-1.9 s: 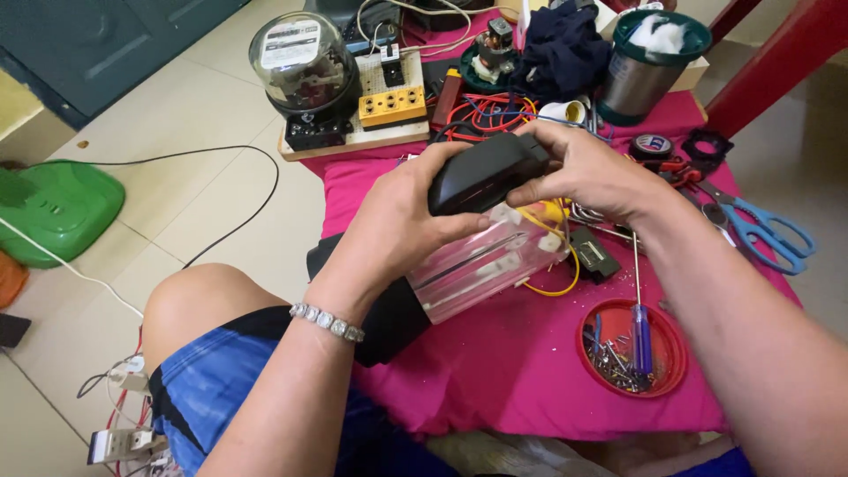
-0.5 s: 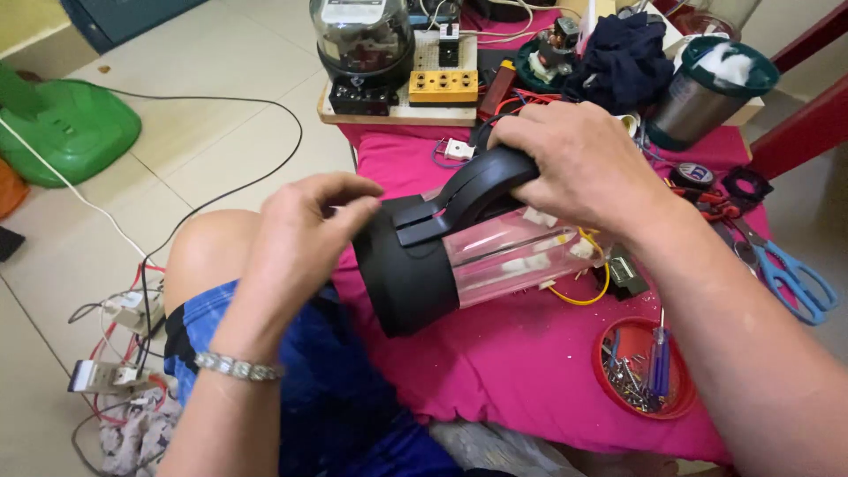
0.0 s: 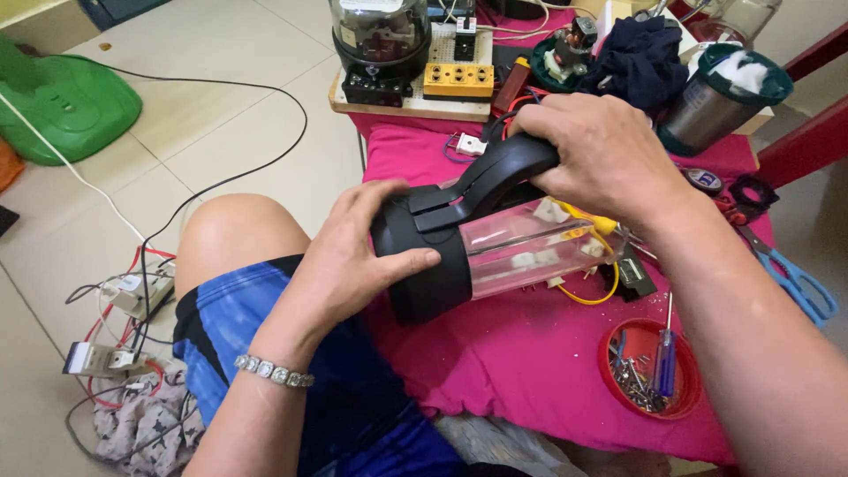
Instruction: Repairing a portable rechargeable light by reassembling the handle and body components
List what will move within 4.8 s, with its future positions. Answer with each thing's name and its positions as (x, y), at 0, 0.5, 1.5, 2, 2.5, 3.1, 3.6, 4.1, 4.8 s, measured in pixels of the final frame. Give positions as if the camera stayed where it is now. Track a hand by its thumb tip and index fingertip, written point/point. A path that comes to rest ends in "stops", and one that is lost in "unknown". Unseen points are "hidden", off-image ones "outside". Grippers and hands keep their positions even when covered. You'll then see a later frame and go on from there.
left hand: (428, 261)/(405, 187) (409, 234)/(400, 213) (392, 223)/(393, 211) (396, 224)/(397, 211) (448, 238)/(430, 197) (446, 205)/(454, 185) (442, 202)/(438, 170) (432, 268)/(426, 202) (421, 246)/(427, 224)
right hand: (536, 162)/(531, 141) (532, 168)/(530, 149) (436, 237)/(448, 200) (480, 244)/(460, 157) (501, 213)/(485, 152) (499, 213)/(485, 176) stops

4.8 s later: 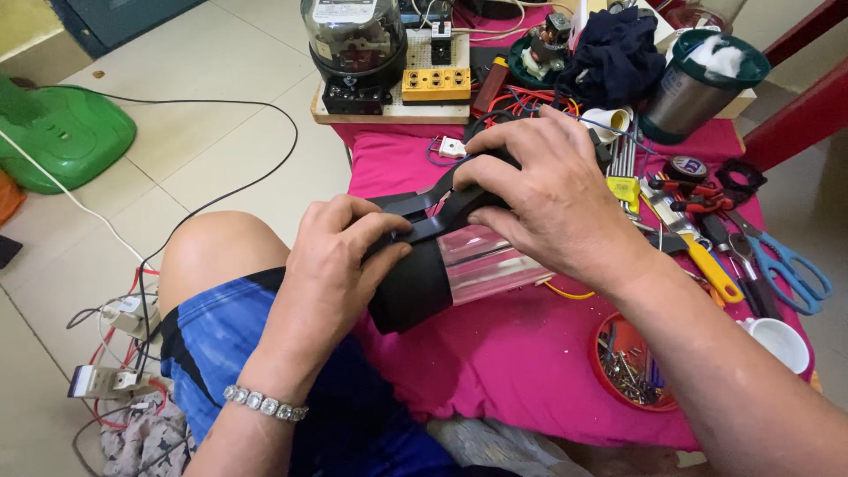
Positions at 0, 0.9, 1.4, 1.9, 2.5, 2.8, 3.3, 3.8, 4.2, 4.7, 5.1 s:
left hand: (401, 253)/(406, 230) (393, 263)/(382, 210) (372, 239)/(381, 228) (414, 272)/(396, 226) (384, 251)/(395, 232) (381, 243)/(394, 233) (393, 233)/(395, 228) (390, 236)/(398, 231) (407, 226)/(410, 221) (424, 222)/(433, 219) (432, 252)/(415, 219)
right hand: (476, 212)/(466, 181) (439, 243)/(435, 215) (443, 251)/(437, 222) (441, 244)/(433, 216) (441, 247)/(433, 219) (441, 247)/(433, 218) (441, 246)/(433, 218) (442, 247)/(433, 221) (440, 251)/(432, 220) (470, 226)/(480, 220) (456, 262)/(443, 256)

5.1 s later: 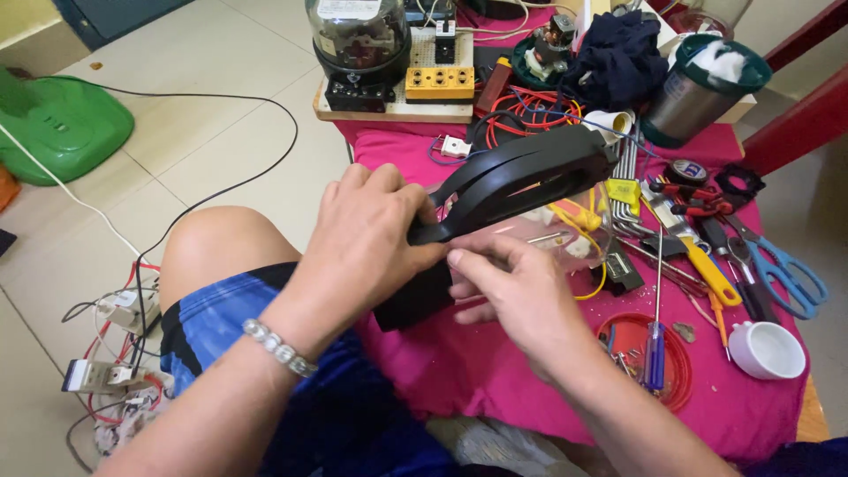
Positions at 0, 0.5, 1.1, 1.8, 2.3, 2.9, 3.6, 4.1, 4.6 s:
left hand: (436, 248)/(420, 215) (436, 246)/(416, 226) (434, 253)/(425, 219) (401, 259)/(398, 238) (388, 247)/(396, 232) (383, 217)/(378, 210) (393, 249)/(388, 236) (382, 237)/(380, 226) (388, 236)/(390, 203)
right hand: (460, 258)/(448, 252) (466, 252)/(448, 249) (469, 257)/(448, 256) (448, 253)/(442, 229) (444, 261)/(433, 230) (440, 257)/(430, 224) (443, 245)/(439, 227) (418, 239)/(402, 188) (408, 226)/(390, 207)

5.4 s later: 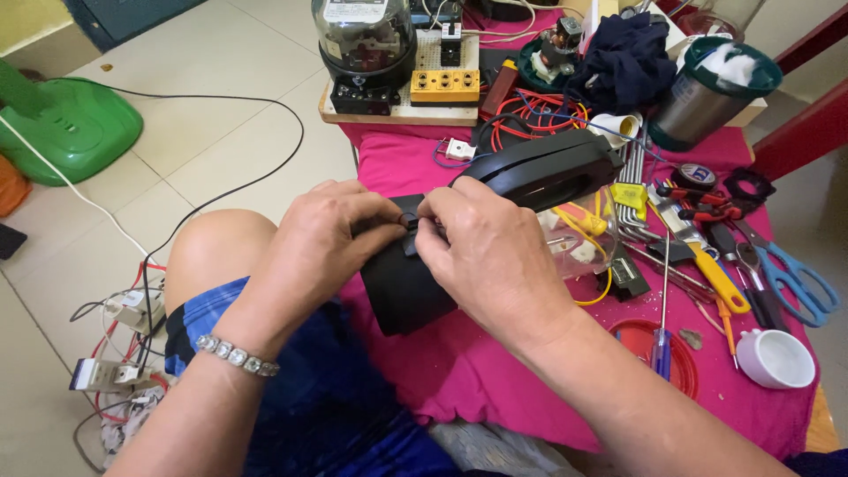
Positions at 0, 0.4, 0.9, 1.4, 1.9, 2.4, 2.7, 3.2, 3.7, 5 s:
left hand: (391, 235)/(395, 224) (395, 235)/(402, 213) (391, 230)/(394, 215) (399, 226)/(404, 215) (419, 248)/(419, 217) (403, 221)/(390, 221) (408, 234)/(409, 227) (427, 224)/(436, 213) (425, 208)/(429, 202) (446, 209)/(448, 195)
right hand: (427, 224)/(431, 221) (421, 223)/(423, 216) (428, 241)/(418, 214) (432, 234)/(420, 206) (486, 199)/(474, 183) (483, 212)/(476, 192) (484, 212)/(476, 196) (477, 224)/(464, 203) (451, 220)/(455, 210) (521, 181)/(512, 165)

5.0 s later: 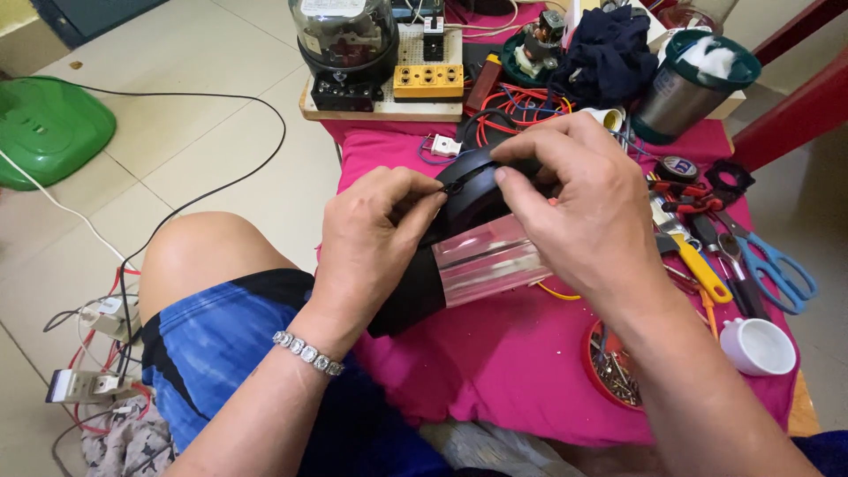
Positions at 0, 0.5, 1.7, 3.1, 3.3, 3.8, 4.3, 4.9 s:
left hand: (433, 204)/(435, 190) (428, 205)/(427, 195) (428, 198)/(427, 187) (378, 215)/(380, 183) (376, 214)/(374, 185) (383, 236)/(385, 224) (388, 235)/(384, 230) (396, 236)/(391, 234)
right hand: (509, 174)/(499, 158) (499, 186)/(495, 173) (493, 200)/(487, 168) (404, 223)/(402, 195) (411, 210)/(402, 200) (422, 211)/(420, 211) (401, 220)/(428, 232) (412, 224)/(418, 222)

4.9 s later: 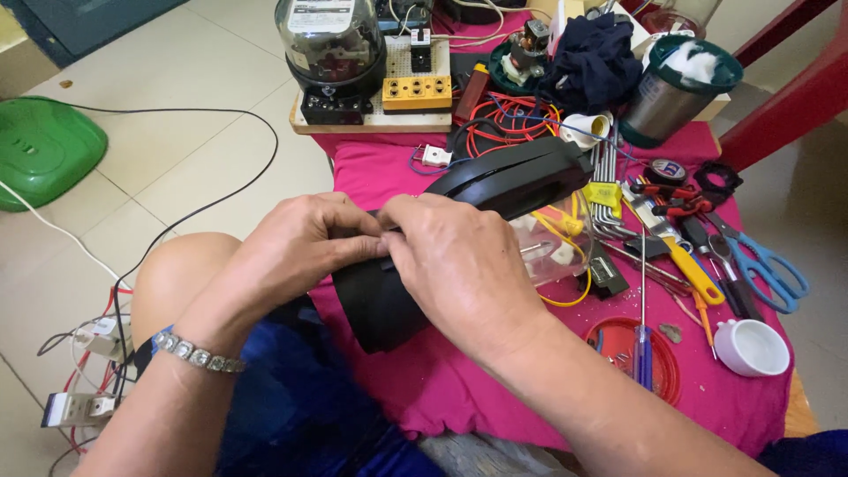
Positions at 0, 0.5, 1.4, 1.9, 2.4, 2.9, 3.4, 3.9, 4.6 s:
left hand: (381, 250)/(377, 248) (374, 248)/(380, 244) (369, 256)/(373, 247) (371, 254)/(376, 243) (370, 251)/(374, 249) (372, 247)/(379, 241) (372, 244)/(373, 237) (361, 238)/(363, 234) (358, 228)/(361, 231)
right hand: (394, 238)/(400, 236) (390, 234)/(398, 232) (393, 240)/(408, 242) (392, 242)/(407, 242) (390, 242)/(410, 241) (401, 234)/(411, 235) (407, 227)/(413, 227) (392, 249)/(402, 237) (397, 252)/(392, 241)

